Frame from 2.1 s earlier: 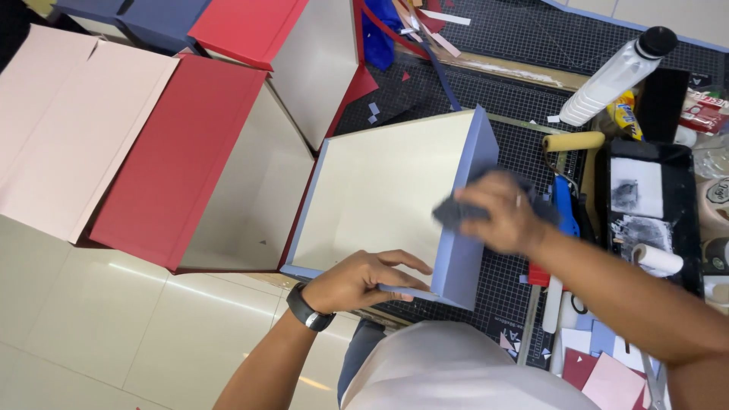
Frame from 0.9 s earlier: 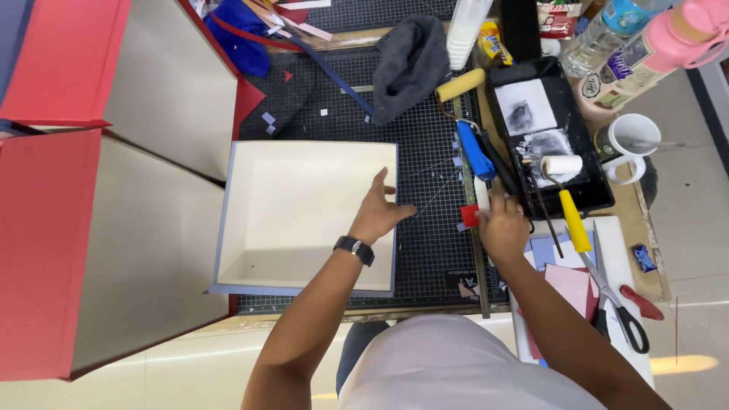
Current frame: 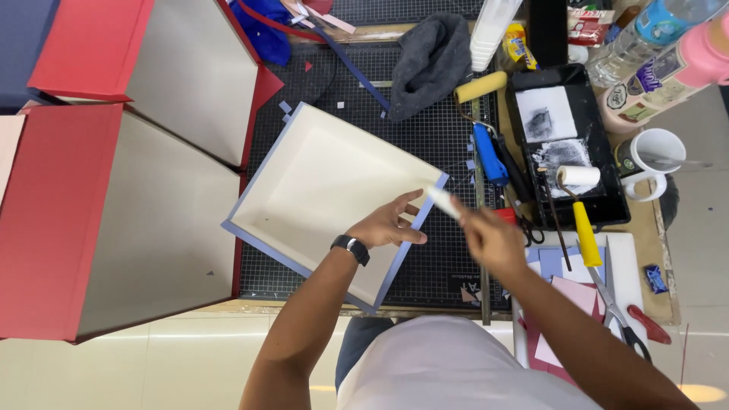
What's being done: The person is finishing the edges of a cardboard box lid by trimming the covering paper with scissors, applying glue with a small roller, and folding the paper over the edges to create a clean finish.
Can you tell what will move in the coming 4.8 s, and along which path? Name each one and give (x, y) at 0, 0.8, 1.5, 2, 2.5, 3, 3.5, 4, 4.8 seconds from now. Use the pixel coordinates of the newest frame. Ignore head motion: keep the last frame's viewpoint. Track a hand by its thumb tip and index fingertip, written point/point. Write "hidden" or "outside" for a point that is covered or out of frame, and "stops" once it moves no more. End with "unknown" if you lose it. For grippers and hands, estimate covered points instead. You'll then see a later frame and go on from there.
blue paper-covered box with cream interior: (336, 205) (337, 202) (338, 202) (339, 206) (341, 202) (352, 195) (351, 197) stops
white bone folder: (453, 210) (404, 286) (444, 225) (463, 229) (479, 218) (494, 268) stops
left hand: (424, 241)/(418, 194) (431, 231)/(430, 195) (420, 198)/(423, 198) (429, 250)/(432, 213) (403, 280)/(422, 251) (365, 276)/(383, 249) (392, 283)/(386, 283) (391, 285)/(386, 281) (356, 277)/(354, 271)
right hand: (462, 223)/(459, 223) (422, 308)/(413, 304) (450, 245)/(449, 246) (464, 216)/(466, 203) (478, 229)/(479, 210) (447, 242)/(456, 228) (421, 247)/(427, 230) (407, 288)/(397, 287) (376, 278)/(371, 277)

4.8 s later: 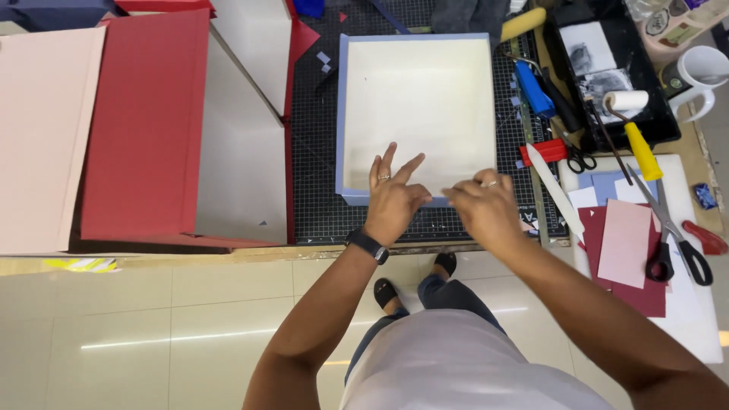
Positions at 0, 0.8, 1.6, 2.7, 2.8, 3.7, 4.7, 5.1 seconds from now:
blue paper-covered box with cream interior: (418, 118) (416, 123) (412, 124) (415, 118) (417, 118) (405, 127) (402, 131) (400, 125)
white bone folder: (555, 191) (555, 191) (555, 191) (555, 191) (555, 191) (554, 167) (436, 213) (546, 139)
left hand: (432, 199)/(429, 195) (377, 199)/(373, 194) (357, 197)/(352, 195) (359, 197)/(349, 192) (360, 196)/(348, 192) (401, 234)/(390, 221) (408, 232)/(392, 200) (407, 227)/(397, 227)
right hand: (452, 198)/(447, 198) (411, 198)/(406, 197) (369, 197)/(366, 195) (484, 196)/(492, 194) (484, 194)/(490, 193) (551, 185)/(566, 162) (451, 230)/(443, 217) (550, 158)/(551, 134)

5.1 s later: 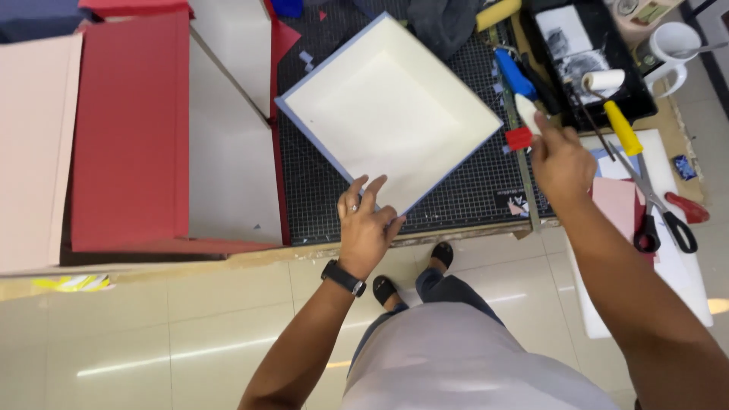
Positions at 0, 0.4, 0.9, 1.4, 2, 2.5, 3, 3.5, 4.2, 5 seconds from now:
blue paper-covered box with cream interior: (388, 116) (390, 114) (396, 110) (387, 135) (425, 177) (426, 178) (426, 177) (419, 171) (474, 97) (466, 112)
white bone folder: (532, 121) (536, 117) (528, 144) (545, 147) (483, 68) (483, 63) (497, 42) (522, 82) (489, 190) (434, 216)
left hand: (403, 217)/(392, 218) (405, 216)/(394, 218) (425, 223)/(400, 197) (346, 68)/(336, 63) (399, 100)/(395, 96) (400, 100)/(394, 96) (402, 98)/(395, 96) (397, 93)/(387, 88) (486, 145)/(494, 68) (467, 160)/(474, 79)
right hand: (537, 139)/(536, 116) (536, 132)/(541, 111) (526, 141)/(517, 133) (550, 146)/(540, 143) (486, 75)/(481, 71) (488, 73)/(481, 64) (501, 60)/(497, 46) (527, 94)/(523, 84) (491, 207)/(493, 186) (444, 228)/(442, 227)

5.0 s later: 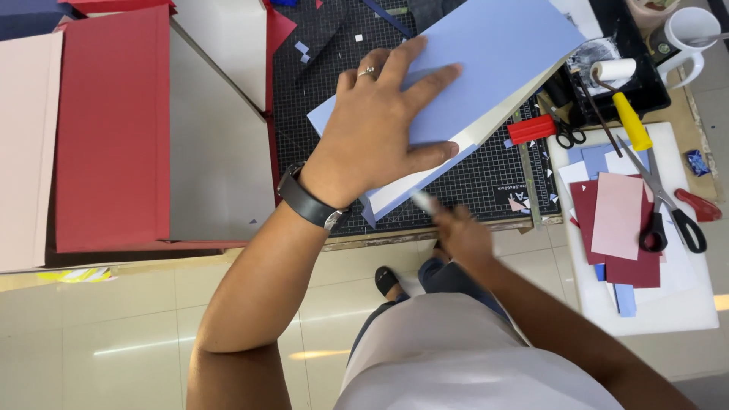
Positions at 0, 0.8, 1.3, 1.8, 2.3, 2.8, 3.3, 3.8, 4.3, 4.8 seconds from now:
white bone folder: (429, 208) (484, 164) (484, 156) (483, 156) (425, 205) (422, 208) (400, 230) (396, 229) (416, 210) (394, 226)
left hand: (452, 153)/(458, 67) (450, 155)/(455, 68) (445, 155)/(457, 72) (449, 154)/(456, 74) (459, 138)/(455, 61) stops
right hand: (439, 221)/(438, 220) (487, 176)/(488, 158) (483, 161)/(485, 151) (482, 163)/(484, 151) (438, 224)/(436, 224) (428, 218)/(448, 227) (414, 244)/(402, 224) (409, 244)/(397, 224) (424, 224)/(416, 204) (409, 239)/(396, 221)

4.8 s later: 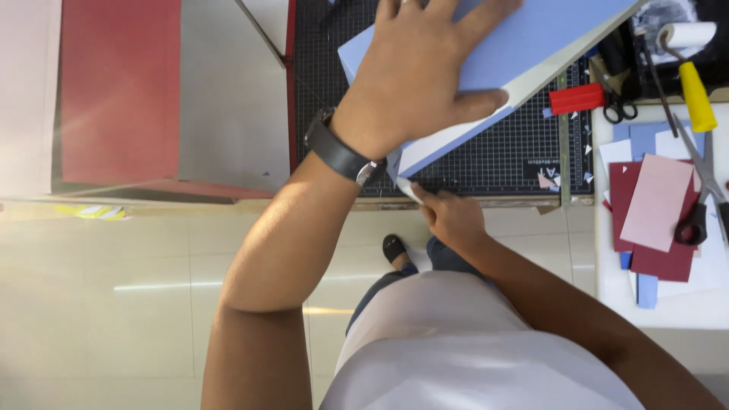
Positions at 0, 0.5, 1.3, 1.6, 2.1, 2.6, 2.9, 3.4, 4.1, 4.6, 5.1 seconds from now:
white bone folder: (411, 191) (410, 188) (439, 179) (447, 169) (423, 180) (494, 134) (498, 132) (434, 176) (448, 167) (416, 183) (511, 125)
right hand: (425, 207)/(414, 186) (417, 204)/(409, 180) (446, 192)/(449, 180) (449, 189)/(456, 202) (442, 207)/(422, 188) (493, 150)/(499, 149) (499, 146)/(504, 130) (441, 199)/(446, 205) (453, 182)/(467, 192) (425, 199)/(422, 176) (510, 142)/(516, 122)

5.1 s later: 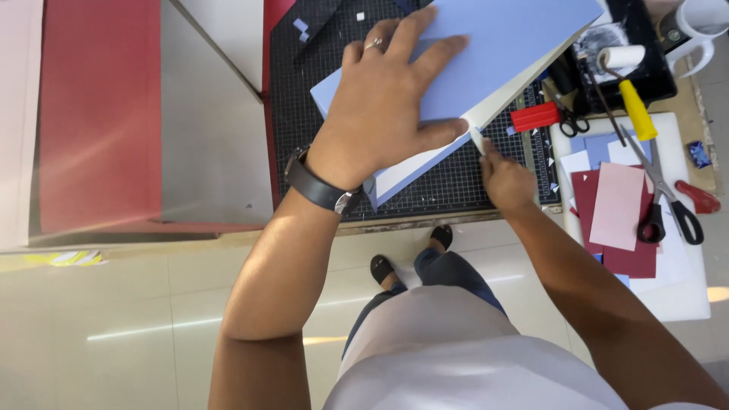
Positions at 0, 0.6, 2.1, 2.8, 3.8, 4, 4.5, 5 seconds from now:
white bone folder: (481, 143) (484, 144) (480, 147) (403, 204) (400, 216) (394, 207) (439, 172) (475, 142)
left hand: (462, 127)/(461, 39) (458, 130)/(458, 41) (462, 128)/(463, 43) (466, 117)/(465, 33) stops
right hand: (482, 159)/(485, 140) (486, 157)/(489, 139) (484, 164)/(485, 145) (412, 221)/(407, 195) (410, 232)/(402, 211) (403, 221)/(393, 201) (456, 195)/(466, 206) (473, 155)/(478, 140)

